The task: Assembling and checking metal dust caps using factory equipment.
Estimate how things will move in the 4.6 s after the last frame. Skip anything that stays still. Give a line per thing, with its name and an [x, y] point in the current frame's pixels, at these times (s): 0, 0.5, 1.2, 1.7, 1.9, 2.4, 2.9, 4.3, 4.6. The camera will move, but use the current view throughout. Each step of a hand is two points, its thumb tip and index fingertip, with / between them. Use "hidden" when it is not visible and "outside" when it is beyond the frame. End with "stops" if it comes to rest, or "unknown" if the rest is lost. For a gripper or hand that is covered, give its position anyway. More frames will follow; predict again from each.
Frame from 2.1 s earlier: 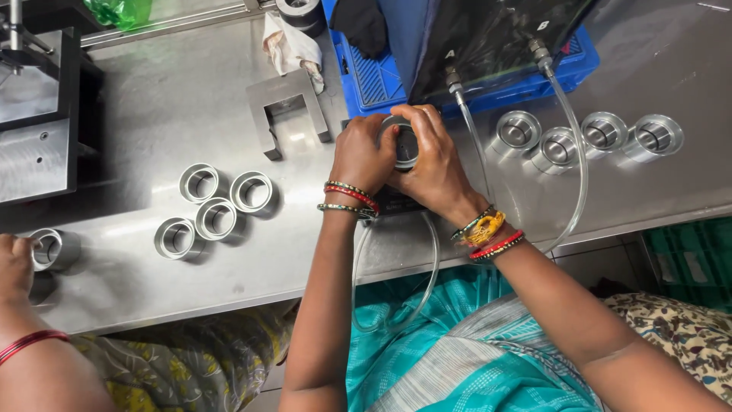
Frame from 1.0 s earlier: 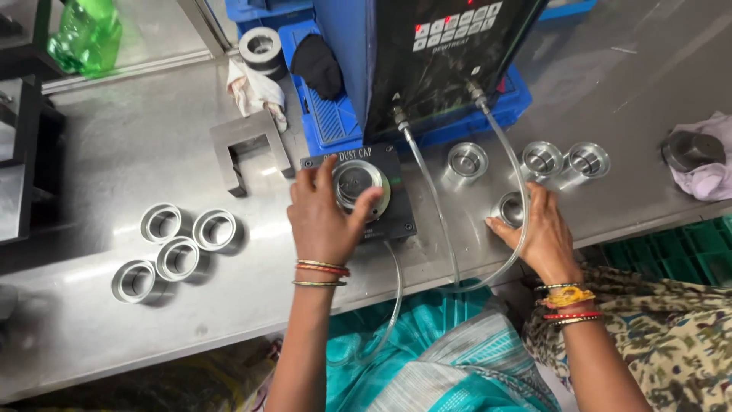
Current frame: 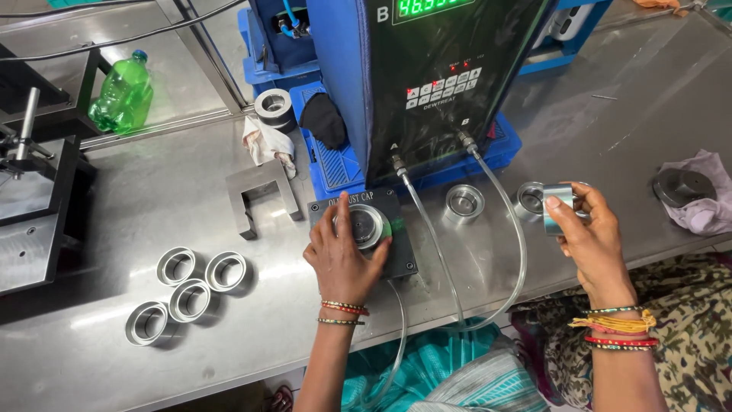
metal dust cap: [361, 225] [338, 204] [278, 225] [265, 207] [266, 201] [253, 272] [212, 288] [180, 285] [180, 285]
metal dust cap: [558, 208] [411, 203] [356, 223] [351, 225] [351, 225] [351, 225] [351, 225] [352, 222] [348, 228]
left hand: [388, 244]/[343, 192] [379, 222]/[330, 166] [305, 245]/[291, 229] [280, 220]/[282, 207] [277, 214]/[281, 207] [244, 275]/[222, 271] [201, 273]/[185, 258] [373, 232]/[353, 208] [381, 242]/[339, 205]
right hand: [551, 201]/[559, 187] [403, 221]/[413, 175] [367, 246]/[370, 196] [472, 203]/[477, 189] [466, 208]/[468, 196] [536, 201]/[539, 191] [537, 202]/[537, 192] unknown

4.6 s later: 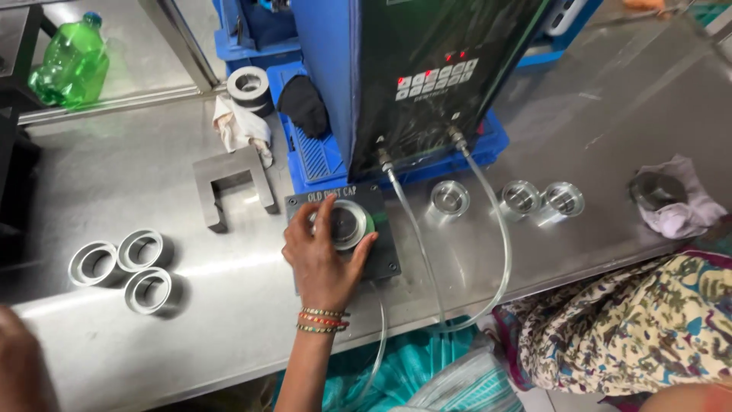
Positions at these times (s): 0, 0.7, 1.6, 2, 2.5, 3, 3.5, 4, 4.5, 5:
metal dust cap: [343, 223] [348, 224] [291, 193] [258, 245] [256, 202] [249, 192] [237, 255] [206, 259] [174, 262] [174, 262]
metal dust cap: [519, 199] [509, 237] [383, 209] [344, 217] [348, 217] [345, 219] [345, 219] [345, 219] [362, 220] [356, 220]
metal dust cap: [450, 199] [450, 199] [450, 199] [450, 199] [450, 199] [450, 199] [450, 199] [450, 199] [473, 218] [560, 202]
left hand: [375, 236]/[331, 195] [377, 238]/[326, 190] [334, 207]/[279, 156] [288, 257]/[248, 223] [266, 223]/[267, 210] [279, 216]/[257, 195] [264, 261]/[239, 265] [203, 252]/[170, 224] [388, 227]/[347, 179] [379, 244]/[339, 184]

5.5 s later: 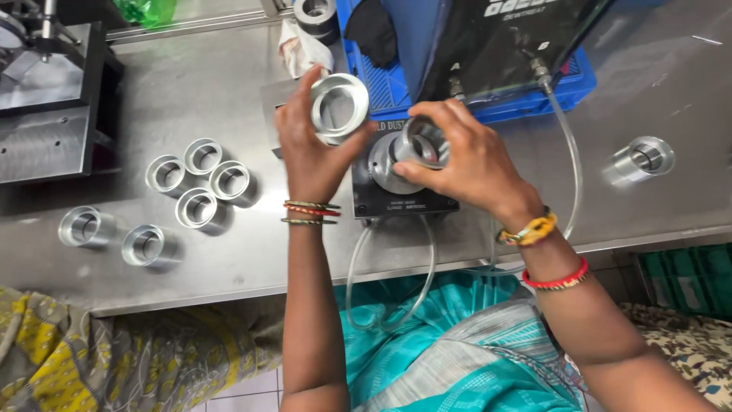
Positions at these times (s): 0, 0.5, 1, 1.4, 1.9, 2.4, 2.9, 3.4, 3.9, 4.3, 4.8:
metal dust cap: [340, 106] [315, 169] [295, 122] [295, 118] [295, 120] [293, 116] [294, 117] [292, 118] [294, 127] [275, 183] [241, 203]
metal dust cap: [421, 142] [392, 147] [393, 148] [394, 145] [393, 145] [398, 149] stops
left hand: [378, 135]/[323, 70] [336, 183]/[307, 147] [306, 149]/[309, 125] [326, 140]/[306, 124] [326, 139]/[308, 125] [324, 138]/[305, 123] [325, 139]/[306, 124] [324, 140]/[305, 124] [323, 138]/[304, 135] [302, 189]/[282, 187] [407, 74]/[393, 49]
right hand: [397, 167]/[415, 106] [374, 169]/[390, 117] [373, 169]/[390, 118] [371, 166]/[390, 113] [368, 166]/[388, 120] [417, 167]/[439, 110] [561, 136]/[571, 121] [554, 158]/[560, 146] [555, 158]/[528, 135] [528, 140]/[461, 125] [541, 169]/[545, 157]

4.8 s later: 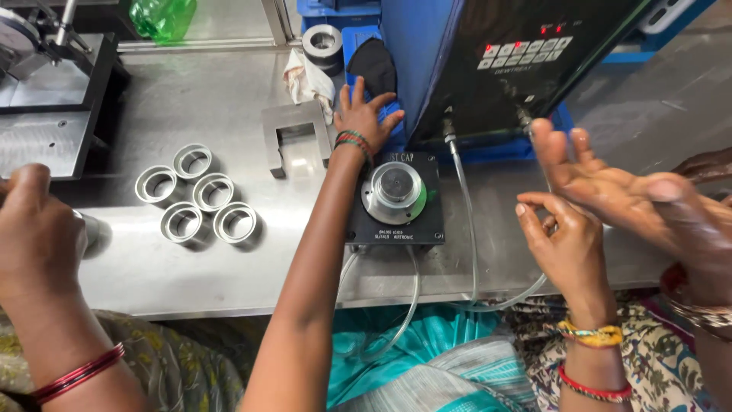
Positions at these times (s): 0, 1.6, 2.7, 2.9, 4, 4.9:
metal dust cap: [396, 184] [396, 184] [400, 184] [399, 183] [388, 158] [308, 170]
metal dust cap: [617, 202] [617, 202] [532, 227] [534, 227] [462, 178] [404, 181]
left hand: [403, 116]/[392, 93] [367, 217]/[361, 190] [408, 215]/[411, 153] [422, 209]/[386, 153] [410, 199]/[391, 129] [319, 196]/[319, 182]
right hand: [521, 210]/[525, 199] [690, 157]/[695, 156] [508, 234]/[545, 209] [509, 234]/[544, 209] [452, 186]/[469, 143] [395, 224]/[410, 189]

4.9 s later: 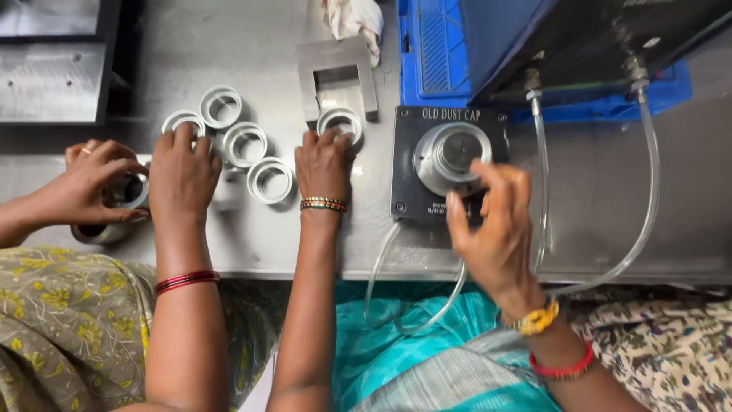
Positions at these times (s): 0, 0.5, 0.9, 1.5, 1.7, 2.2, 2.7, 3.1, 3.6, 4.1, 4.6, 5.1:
metal dust cap: [340, 126] [332, 92] [332, 89] [277, 155] [244, 144] [218, 137] stops
metal dust cap: [460, 152] [453, 149] [453, 149] [453, 149] [453, 149] [461, 150] [453, 155] [459, 157] [356, 111] [338, 149] [320, 97] [319, 90]
left hand: [348, 154]/[349, 138] [335, 116]/[342, 103] [333, 116]/[340, 98] [302, 157]/[272, 162] [276, 146]/[247, 147] [495, 164]/[452, 115] [476, 190]/[447, 116] [476, 194]/[468, 113] [397, 135]/[352, 73] [360, 173]/[341, 136] [330, 133]/[331, 108] [349, 127]/[324, 103]
right hand: [444, 204]/[471, 166] [429, 233]/[428, 212] [429, 228]/[426, 211] [431, 235]/[430, 219] [429, 236]/[429, 218] [433, 241]/[435, 223] [426, 249]/[428, 223] [439, 243]/[435, 218] [435, 233]/[431, 214] [427, 241]/[421, 225] [413, 237]/[418, 223] [414, 224]/[418, 219]

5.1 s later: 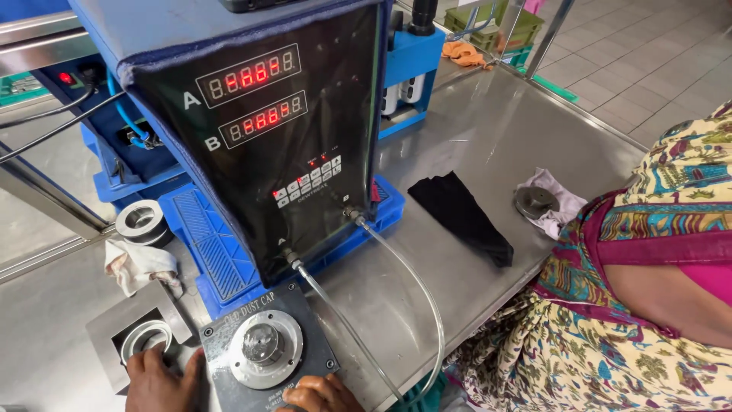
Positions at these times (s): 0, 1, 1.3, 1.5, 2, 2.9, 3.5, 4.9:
metal dust cap: [146, 341] outside outside outside outside outside hidden hidden
black cloth: [461, 214] [461, 214] [461, 214] [461, 214] [461, 214] [492, 236] outside hidden
left hand: [195, 353]/[160, 346] outside outside outside outside/[206, 396] outside outside/[308, 409] outside/[362, 405]
right hand: outside/[286, 411] outside outside outside outside [507, 215]/[502, 232] outside [377, 334]/[356, 343]

